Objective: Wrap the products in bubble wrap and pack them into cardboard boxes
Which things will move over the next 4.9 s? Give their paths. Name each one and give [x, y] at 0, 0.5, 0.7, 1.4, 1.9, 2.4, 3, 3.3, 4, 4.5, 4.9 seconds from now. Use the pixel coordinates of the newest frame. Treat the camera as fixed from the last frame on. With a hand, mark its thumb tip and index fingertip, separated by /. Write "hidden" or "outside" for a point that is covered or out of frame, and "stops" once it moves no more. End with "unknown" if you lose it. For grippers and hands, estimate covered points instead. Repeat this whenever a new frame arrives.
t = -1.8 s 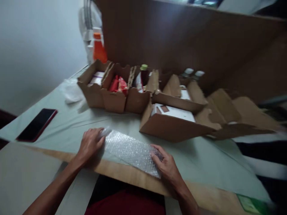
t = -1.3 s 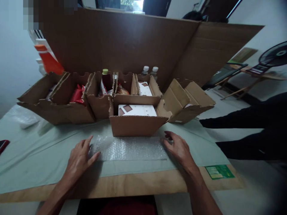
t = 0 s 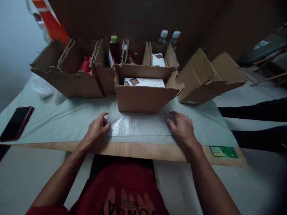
clear bubble wrap strip: [139, 126] [115, 137] [114, 142] [109, 124] [107, 128] [107, 127] [105, 139] [116, 145] [124, 101] [123, 93] [131, 60]
left hand: [108, 124]/[109, 115] [98, 104]/[100, 91] [99, 122]/[106, 111] [102, 135]/[98, 120] [101, 139]/[102, 130] [100, 133]/[101, 125] [104, 140]/[107, 135] [117, 150]/[118, 141] [111, 106]/[119, 102] [115, 98]/[121, 92] [123, 76]/[120, 66]
right hand: [168, 120]/[168, 116] [134, 156]/[132, 140] [126, 159]/[122, 153] [120, 144]/[113, 138] [116, 139]/[112, 134] [114, 136]/[110, 131] [112, 140]/[110, 134] [120, 146]/[119, 136] [131, 76]/[124, 79] [135, 78]/[131, 77] [137, 58]/[140, 56]

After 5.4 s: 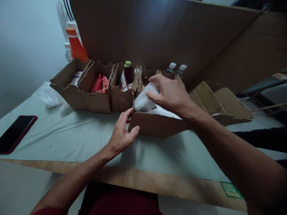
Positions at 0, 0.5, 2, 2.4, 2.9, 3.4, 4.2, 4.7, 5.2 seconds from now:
clear bubble wrap strip: [145, 99] [142, 103] [114, 114] [114, 114] [114, 114] [114, 114] [114, 114] hidden hidden
open cardboard box with white carton: [159, 121] [158, 121] [136, 122] [167, 155] [183, 137] [187, 129] [192, 100] stops
open cardboard box with white carton: [170, 76] [170, 76] [170, 76] [170, 76] [170, 76] [170, 76] [170, 76] [172, 104] hidden
left hand: [138, 127]/[135, 109] [137, 128]/[134, 110] [125, 148]/[112, 127] [152, 203]/[141, 165] [189, 212]/[191, 178] [197, 198]/[204, 170] [174, 164]/[180, 149] [130, 161]/[133, 153] [158, 166]/[155, 142]
right hand: [149, 94]/[147, 85] [139, 100]/[139, 97] [167, 143]/[165, 131] [209, 172]/[203, 152] [227, 140]/[214, 125] [246, 138]/[218, 120] [204, 133]/[198, 127] [177, 118]/[173, 114] unknown

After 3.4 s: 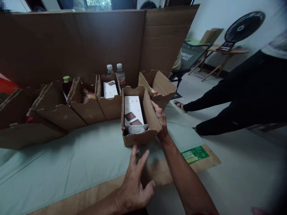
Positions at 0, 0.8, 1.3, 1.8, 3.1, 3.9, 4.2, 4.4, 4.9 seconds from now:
open cardboard box with white carton: [138, 116] [135, 89] stops
open cardboard box with white carton: [111, 96] [111, 96] [112, 100] hidden [118, 115] stops
left hand: [151, 180]/[147, 150] [129, 156]/[131, 139] [81, 176]/[85, 166] [109, 167]/[102, 144] [74, 183]/[80, 161] outside outside outside outside
right hand: [160, 109]/[148, 101] [142, 116]/[140, 112] [114, 112]/[114, 110] unknown

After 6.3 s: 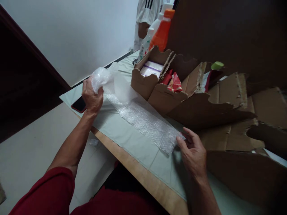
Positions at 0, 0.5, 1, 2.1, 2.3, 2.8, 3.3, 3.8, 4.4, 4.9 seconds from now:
open cardboard box with white carton: [249, 161] [249, 161] [249, 161] [249, 161] [249, 161] [249, 161] [245, 166] [260, 172] outside outside
bunch of bubble wrap pieces: [105, 82] [102, 61] [116, 96] [118, 96] [117, 95] [116, 101] stops
clear bubble wrap strip: [146, 121] [141, 121] [150, 129] [146, 126] [149, 131] [191, 184] [204, 199] [204, 199] [199, 198] [195, 191]
left hand: [101, 87]/[95, 78] [105, 78]/[101, 66] [118, 110]/[117, 98] [118, 100]/[112, 87] [120, 107]/[118, 98] [145, 130]/[149, 115] [215, 168]/[217, 146] [212, 169]/[214, 145] [166, 161]/[163, 157] [159, 154]/[162, 143]
right hand: [178, 135]/[181, 128] [172, 142]/[171, 136] [179, 146]/[175, 144] [160, 129]/[159, 130] [166, 134]/[164, 135] [237, 202]/[226, 195] outside outside/[285, 213] outside outside/[255, 212]

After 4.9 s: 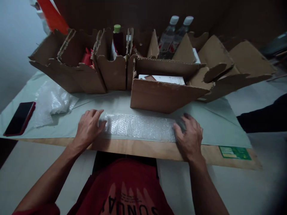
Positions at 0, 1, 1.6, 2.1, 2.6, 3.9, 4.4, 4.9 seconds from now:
clear bubble wrap strip: [139, 127] [142, 128] [120, 130] [117, 116] [113, 121] [117, 122] [114, 130] [151, 131]
left hand: [107, 120]/[107, 111] [105, 124]/[105, 123] [110, 120]/[111, 105] [110, 130]/[111, 117] [110, 139]/[113, 128] [112, 123]/[112, 115] [112, 135]/[113, 127] [133, 129]/[132, 109]
right hand: [171, 121]/[172, 115] [171, 127]/[171, 127] [130, 154]/[125, 152] [134, 135]/[133, 126] [124, 135]/[118, 135] [123, 129]/[121, 123] [124, 134]/[120, 130] [158, 134]/[157, 129]

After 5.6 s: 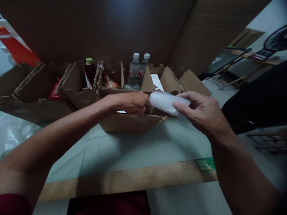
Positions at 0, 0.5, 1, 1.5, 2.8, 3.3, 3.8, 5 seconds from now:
open cardboard box with white carton: [130, 115] [130, 115] [130, 115] [130, 115] [135, 132] [136, 137] [146, 144] [145, 109]
clear bubble wrap strip: [168, 103] [150, 109] [146, 113] [142, 117] [147, 175] [147, 175] [147, 175] hidden
left hand: [141, 109]/[145, 116] [124, 115]/[119, 119] [125, 118]/[116, 124] [122, 118]/[120, 120] [105, 144]/[100, 125] [98, 157]/[94, 141] [131, 178]/[122, 143] [128, 134]/[128, 116]
right hand: [175, 102]/[174, 99] [155, 103]/[156, 104] unknown

